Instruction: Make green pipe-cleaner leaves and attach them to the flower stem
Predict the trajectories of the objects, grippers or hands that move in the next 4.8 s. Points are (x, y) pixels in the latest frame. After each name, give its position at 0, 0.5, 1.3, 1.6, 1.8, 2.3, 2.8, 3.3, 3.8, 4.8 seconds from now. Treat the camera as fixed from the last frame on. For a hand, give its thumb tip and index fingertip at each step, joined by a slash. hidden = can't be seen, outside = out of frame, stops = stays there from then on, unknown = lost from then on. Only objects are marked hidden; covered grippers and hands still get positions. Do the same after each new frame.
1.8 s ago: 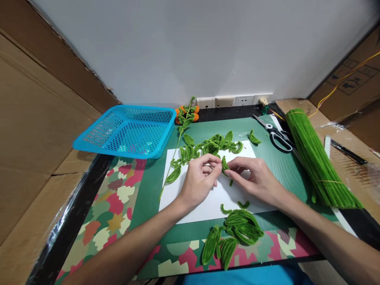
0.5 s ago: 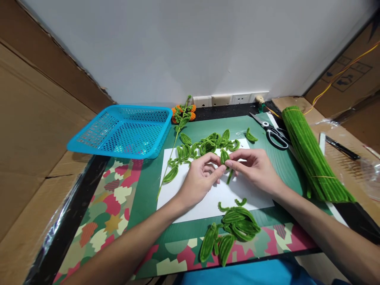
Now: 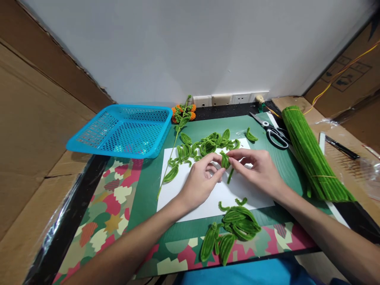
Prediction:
green pipe-cleaner leaf: (225, 160) (227, 169) (222, 162) (221, 159) (221, 160) (222, 161) (225, 163) (224, 162) (227, 163) (228, 164)
left hand: (227, 169)/(225, 165) (226, 162)/(227, 166) (223, 155)/(220, 160) (232, 167)/(222, 163) (231, 169)/(219, 152) (228, 169)/(219, 152) (225, 161)/(223, 154) (224, 162)/(228, 160) (229, 169)/(224, 181) (225, 168)/(224, 184)
right hand: (230, 161)/(224, 158) (231, 166)/(227, 169) (230, 166)/(223, 160) (233, 166)/(225, 163) (232, 168)/(226, 166) (229, 167)/(226, 166) (228, 160)/(226, 158) (230, 160)/(229, 159) (230, 161)/(228, 162) (225, 163)/(227, 162)

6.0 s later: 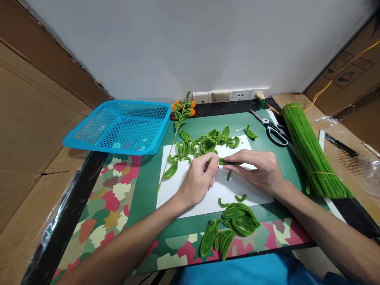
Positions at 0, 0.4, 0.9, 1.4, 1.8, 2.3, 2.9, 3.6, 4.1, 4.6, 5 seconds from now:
green pipe-cleaner leaf: (227, 162) (230, 164) (229, 164) (228, 164) (230, 164) (219, 171) (220, 170) (212, 163) (216, 162) (213, 157) (216, 161)
left hand: (221, 157)/(214, 174) (224, 158)/(216, 177) (223, 158)/(216, 173) (218, 152)/(216, 166) (225, 156)/(223, 157) (229, 161)/(227, 161) (228, 162)/(224, 160) (229, 160)/(228, 167) (230, 163)/(231, 157) (226, 158)/(224, 158) (225, 161)/(225, 162)
right hand: (226, 167)/(224, 164) (228, 168)/(226, 165) (228, 167)/(226, 165) (228, 166)/(227, 165) (228, 167)/(226, 165) (232, 159)/(227, 157) (231, 159)/(228, 160) (235, 158)/(230, 159) (235, 156)/(232, 159) (228, 159)/(227, 161) (227, 167)/(231, 168)

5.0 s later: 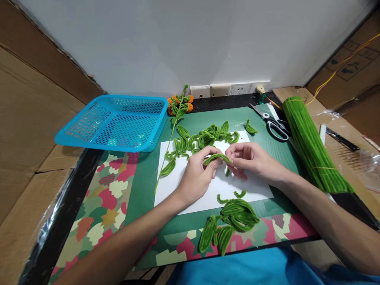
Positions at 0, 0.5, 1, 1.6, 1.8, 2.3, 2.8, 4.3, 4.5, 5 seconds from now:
green pipe-cleaner leaf: (214, 158) (220, 165) (223, 176) (219, 169) (218, 164) (218, 162) (214, 162) (212, 157) stops
left hand: (224, 157)/(224, 158) (216, 168)/(229, 166) (205, 175)/(231, 177) (204, 166)/(222, 163) (203, 165)/(220, 161) (214, 162)/(225, 158) (218, 162)/(224, 158) (224, 157)/(223, 166) stops
right hand: (225, 163)/(229, 164) (230, 174)/(234, 172) (230, 188)/(237, 184) (224, 174)/(232, 172) (220, 168)/(231, 169) (228, 160)/(230, 162) (235, 163)/(226, 166) (225, 157)/(229, 159) (230, 159)/(229, 161) (231, 157)/(225, 149)

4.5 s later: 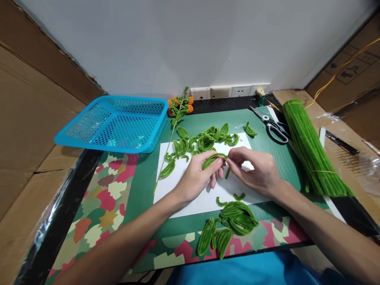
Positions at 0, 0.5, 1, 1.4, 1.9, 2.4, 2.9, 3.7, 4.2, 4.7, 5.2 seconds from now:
green pipe-cleaner leaf: (212, 159) (212, 159) (212, 158) (213, 159) (213, 160) (210, 157) (211, 158) (211, 160) (212, 160) (223, 167) (220, 165)
left hand: (226, 160)/(224, 168) (225, 159)/(223, 168) (226, 158)/(221, 168) (226, 160)/(220, 169) (227, 169)/(219, 176) (225, 160)/(213, 174) (226, 164)/(214, 175) (221, 158)/(221, 161) (223, 161)/(223, 153) (226, 155)/(228, 158) (225, 154)/(219, 159)
right hand: (229, 161)/(228, 164) (231, 160)/(225, 151) (229, 158)/(225, 154) (227, 160)/(227, 163) (232, 164)/(231, 171) (228, 159)/(227, 161) (237, 161)/(228, 168) (224, 160)/(224, 161) (229, 157)/(226, 158) (239, 156)/(228, 159) (233, 158)/(230, 160)

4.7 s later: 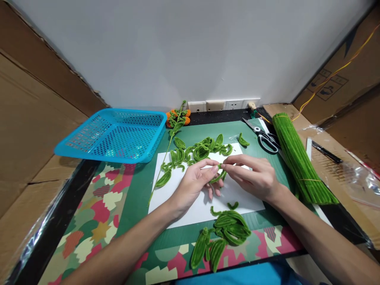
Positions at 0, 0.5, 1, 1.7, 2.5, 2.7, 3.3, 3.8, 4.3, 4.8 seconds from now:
left hand: (220, 165)/(222, 168) (218, 165)/(214, 169) (221, 170)/(219, 176) (221, 171)/(221, 180) (222, 173)/(224, 178) (220, 173)/(223, 175) (219, 178)/(222, 175) (219, 181)/(225, 180) (225, 184)/(222, 196) (227, 181)/(227, 190)
right hand: (232, 167)/(221, 170) (226, 169)/(223, 170) (222, 171)/(224, 170) (223, 172)/(223, 166) (222, 170)/(220, 164) (221, 168)/(221, 174) (223, 170)/(227, 179) (227, 177)/(229, 182) (226, 180)/(227, 181) (224, 180)/(227, 183)

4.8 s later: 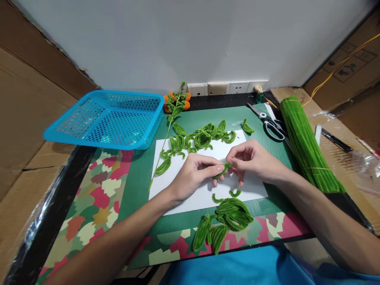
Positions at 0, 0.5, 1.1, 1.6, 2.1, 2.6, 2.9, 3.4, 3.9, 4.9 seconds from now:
green pipe-cleaner leaf: (224, 169) (224, 171) (214, 163) (210, 160) (218, 160) (216, 172) (218, 170) (214, 160) (214, 161) (219, 162)
left hand: (229, 169)/(228, 178) (227, 173)/(223, 188) (224, 166)/(226, 172) (223, 160)/(221, 171) (223, 158)/(221, 170) (226, 167)/(217, 181) (227, 164)/(222, 175) (223, 162)/(224, 166) (222, 163)/(223, 167) (216, 168)/(220, 170)
right hand: (226, 167)/(229, 171) (223, 171)/(228, 176) (224, 168)/(226, 166) (221, 162)/(220, 160) (221, 165)/(223, 161) (229, 172)/(235, 187) (227, 167)/(233, 178) (223, 156)/(223, 163) (223, 160)/(226, 165) (218, 162)/(224, 171)

